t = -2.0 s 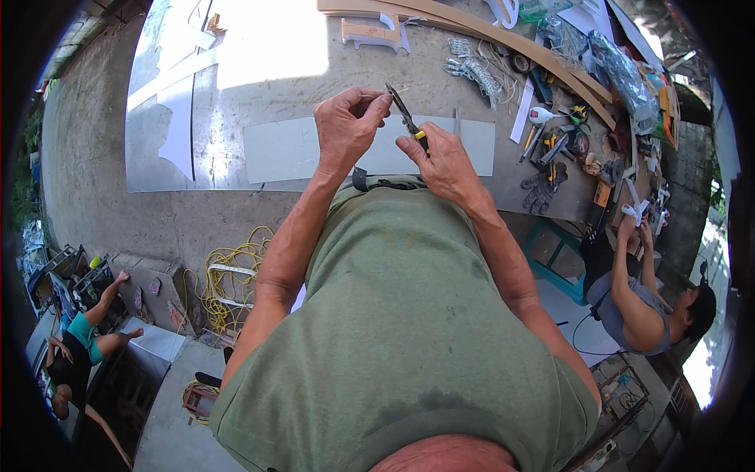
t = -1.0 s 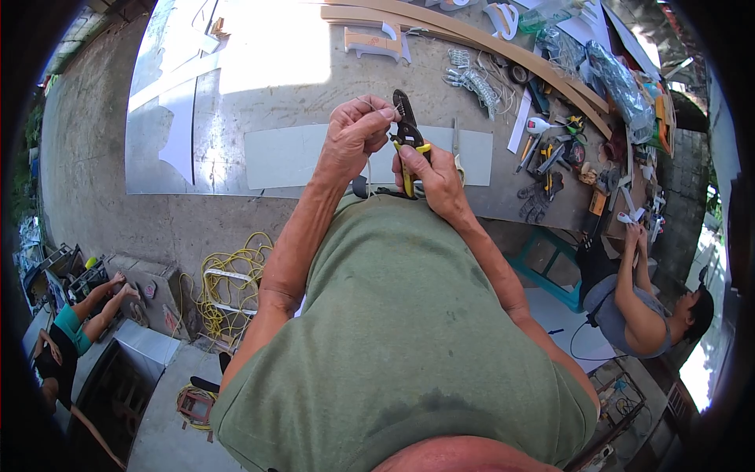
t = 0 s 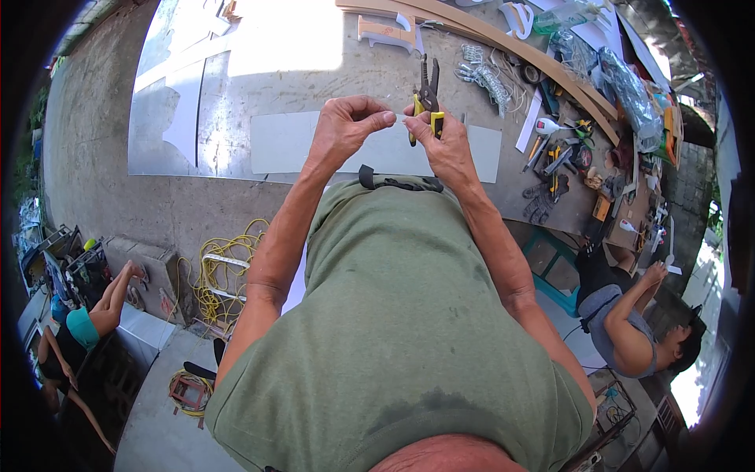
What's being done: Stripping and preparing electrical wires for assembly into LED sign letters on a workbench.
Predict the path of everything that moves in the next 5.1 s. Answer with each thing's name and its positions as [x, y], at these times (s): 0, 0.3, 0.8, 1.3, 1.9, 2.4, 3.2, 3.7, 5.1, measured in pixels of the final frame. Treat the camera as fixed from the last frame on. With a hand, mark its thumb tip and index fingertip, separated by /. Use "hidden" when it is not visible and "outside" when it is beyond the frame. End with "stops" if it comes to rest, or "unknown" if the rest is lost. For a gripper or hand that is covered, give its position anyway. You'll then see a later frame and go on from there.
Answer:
yellow-handled wire stripper: [427, 101] [433, 109] [438, 96] [428, 136] [422, 133] [421, 132] [420, 127] [424, 123] [411, 111]
thin white wire piece: [383, 116] [387, 114] [391, 126] [380, 109] [386, 109] [388, 110] [389, 109] [382, 107] [341, 121]
left hand: [393, 115]/[391, 117] [388, 109]/[392, 108] [402, 130]/[397, 129] [388, 105]/[384, 102] [397, 106]/[394, 105] [398, 108]/[394, 106] [397, 103]/[393, 103] [402, 94]/[407, 99] [342, 120]/[342, 119]
right hand: [406, 122]/[409, 118] [416, 121]/[411, 120] [414, 116]/[413, 113] [423, 154]/[428, 158] [414, 150]/[422, 159] [413, 150]/[431, 160] [411, 144]/[428, 148] [417, 141]/[427, 148] [402, 123]/[405, 125]

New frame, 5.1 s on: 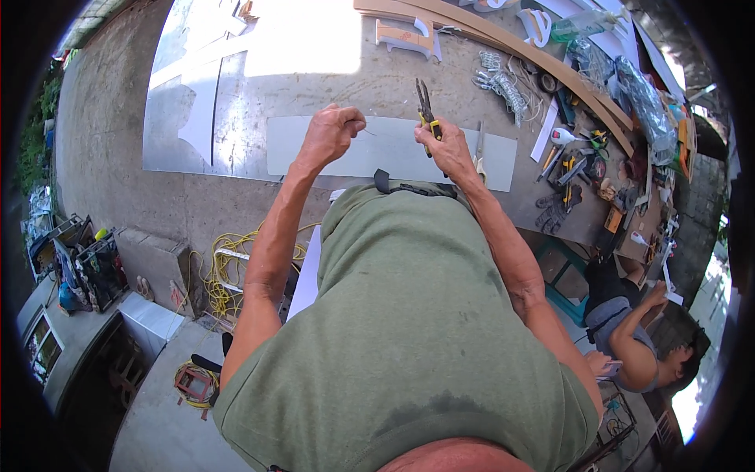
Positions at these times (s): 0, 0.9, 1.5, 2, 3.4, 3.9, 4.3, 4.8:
yellow-handled wire stripper: [428, 118] [493, 151] [510, 197] [580, 161] [507, 139] [501, 134] [499, 129] [488, 121]
thin white wire piece: [357, 125] [285, 103] stops
thin white wire piece: hidden hidden [534, 100] [518, 136] [422, 172] [454, 140] stops
left hand: [359, 124]/[359, 124] [489, 118]/[497, 116] [525, 113]/[525, 113] [551, 131]/[549, 126] [460, 151]/[457, 146] [469, 150]/[464, 138] [468, 149]/[461, 139] [457, 142]/[454, 136]
right hand: [418, 130]/[422, 132] [483, 164]/[495, 161] [500, 205]/[506, 201] [560, 159]/[562, 155] [476, 150]/[478, 143] [473, 145]/[474, 137] [471, 143]/[471, 135] [461, 139]/[460, 128]

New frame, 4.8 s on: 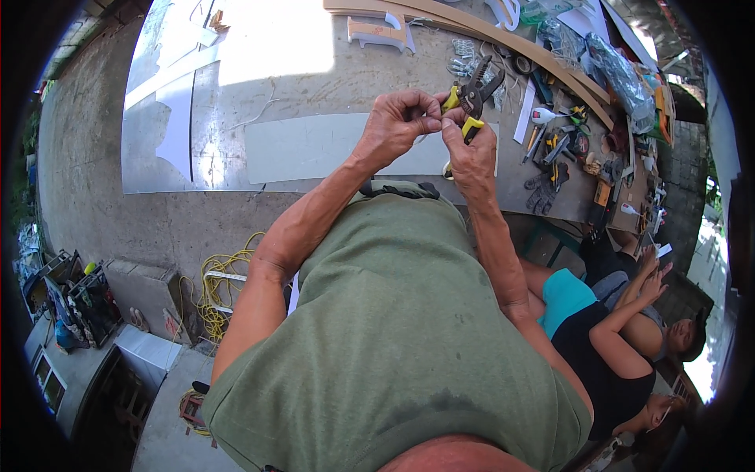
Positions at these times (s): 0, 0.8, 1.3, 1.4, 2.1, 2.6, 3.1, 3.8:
yellow-handled wire stripper: [470, 101] [474, 101] [484, 111] [484, 111] [488, 96] [473, 103] [438, 126] [436, 128]
thin white wire piece: [434, 119] [440, 118] [427, 107] [427, 107] [435, 116] [422, 112] [400, 92] [391, 100]
left hand: [441, 126]/[437, 121] [440, 119]/[438, 111] [415, 95]/[411, 96] [414, 96]/[411, 98] [440, 122]/[441, 112] [429, 107]/[429, 108] [414, 91]/[412, 86] [419, 98]/[419, 92]
right hand: [444, 123]/[442, 113] [446, 118]/[448, 114] [457, 127]/[457, 124] [456, 127]/[456, 126] [462, 108]/[457, 114] [459, 117]/[451, 118] [432, 141]/[422, 150] [427, 140]/[431, 154]

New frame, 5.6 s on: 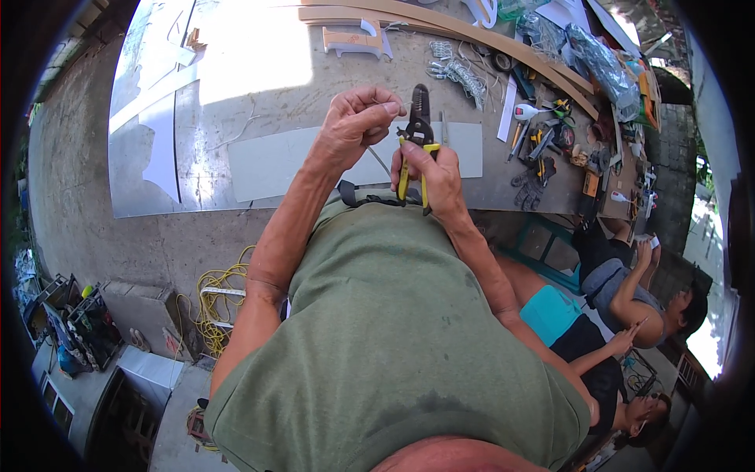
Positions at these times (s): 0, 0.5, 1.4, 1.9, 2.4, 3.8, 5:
yellow-handled wire stripper: [418, 137] [430, 103] [419, 99] [405, 129] [399, 129] [399, 129] [410, 117]
thin white wire piece: [373, 144] [392, 130] [383, 120] [364, 114] [366, 110] [358, 139] [378, 122]
left hand: [394, 109]/[399, 111] [397, 137]/[386, 77] [391, 127]/[390, 116] [369, 97]/[370, 95] [378, 102]/[377, 98] [377, 103]/[378, 105] [322, 100]/[301, 81]
right hand: [408, 144]/[405, 166] [419, 113]/[407, 122] [398, 120]/[401, 114] [398, 145]/[394, 150] [390, 146]/[390, 157] [391, 146]/[405, 151] [393, 138]/[399, 133]

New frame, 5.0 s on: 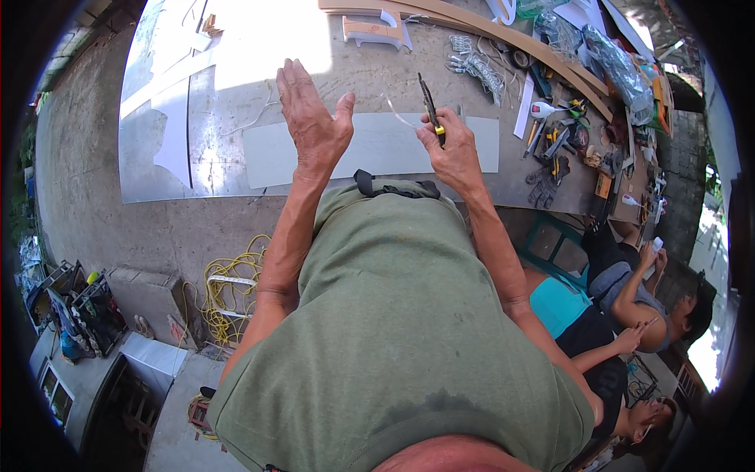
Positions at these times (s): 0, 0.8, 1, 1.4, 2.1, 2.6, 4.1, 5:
yellow-handled wire stripper: [433, 113] [439, 102] [454, 94] [455, 95] [455, 99] [452, 104] [452, 109] [486, 109]
thin white wire piece: [401, 117] [412, 133] [409, 114] [409, 117] [408, 122] [406, 123] [413, 136] [420, 121]
left hand: [346, 92]/[325, 72] [412, 140]/[411, 138] [403, 123]/[402, 122] [410, 125]/[407, 121] [413, 133]/[411, 126] [407, 131]/[407, 126] [417, 133]/[409, 130] [375, 104]/[388, 89]
right hand: [415, 134]/[421, 129] [422, 125]/[417, 126] [435, 106]/[425, 108] [428, 112]/[425, 108] [424, 118]/[426, 110] [425, 121]/[426, 114] [420, 132]/[417, 128] [449, 119]/[445, 117]

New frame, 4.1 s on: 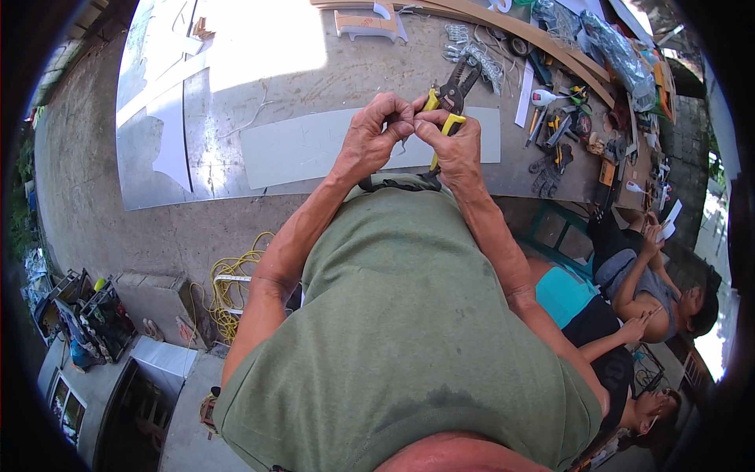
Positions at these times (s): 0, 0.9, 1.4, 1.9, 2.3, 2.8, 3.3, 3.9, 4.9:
yellow-handled wire stripper: [448, 100] [483, 99] [471, 98] [453, 118] [426, 127] [425, 127] [421, 124] [423, 120] [442, 113]
thin white wire piece: [409, 130] [415, 114] [415, 116] [389, 100] [391, 93] [393, 100] [392, 102] [392, 99] [363, 122]
left hand: [413, 126]/[405, 124] [368, 100]/[381, 84] [417, 124]/[419, 124] [400, 107]/[397, 109] [402, 94]/[399, 94] [405, 99]/[403, 98] [403, 99]/[401, 99] [404, 97]/[402, 100] [363, 102]/[376, 113]
right hand: [416, 125]/[413, 121] [445, 111]/[441, 109] [440, 117]/[440, 114] [447, 127]/[439, 148] [423, 137]/[415, 151] [418, 135]/[415, 149] [411, 136]/[427, 154] [416, 136]/[431, 144] [436, 119]/[423, 133]

